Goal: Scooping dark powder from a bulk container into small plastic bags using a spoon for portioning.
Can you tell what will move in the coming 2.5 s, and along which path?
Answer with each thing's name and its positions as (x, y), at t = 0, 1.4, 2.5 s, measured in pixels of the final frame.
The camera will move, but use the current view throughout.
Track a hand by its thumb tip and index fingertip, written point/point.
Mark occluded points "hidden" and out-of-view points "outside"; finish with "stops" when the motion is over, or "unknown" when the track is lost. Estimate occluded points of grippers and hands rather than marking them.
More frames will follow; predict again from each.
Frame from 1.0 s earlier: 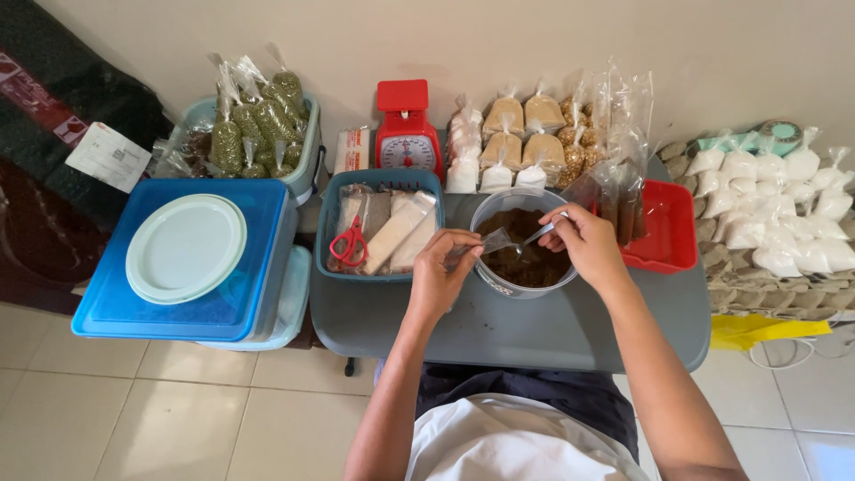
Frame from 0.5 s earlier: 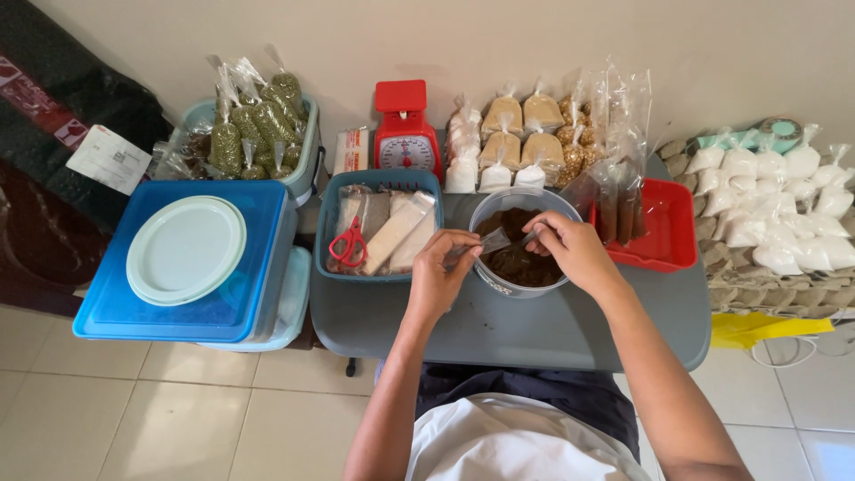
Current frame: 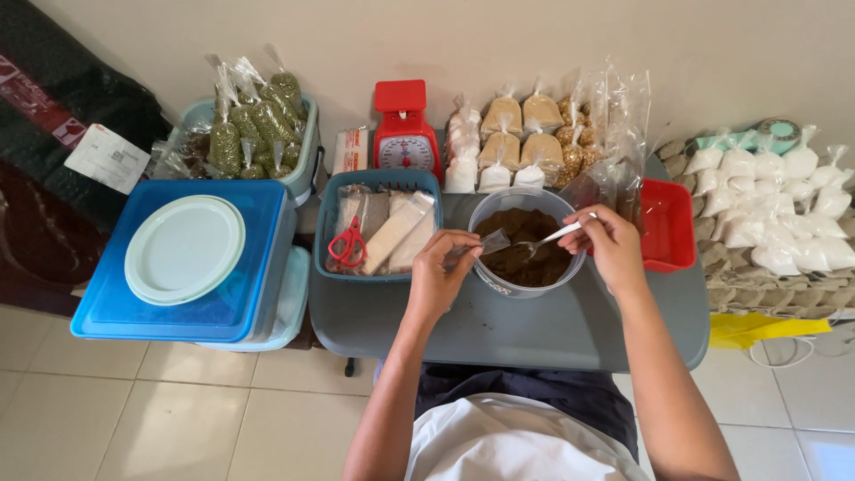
right hand: (581, 217)/(566, 221) (614, 208)/(593, 210) (580, 212)/(561, 218)

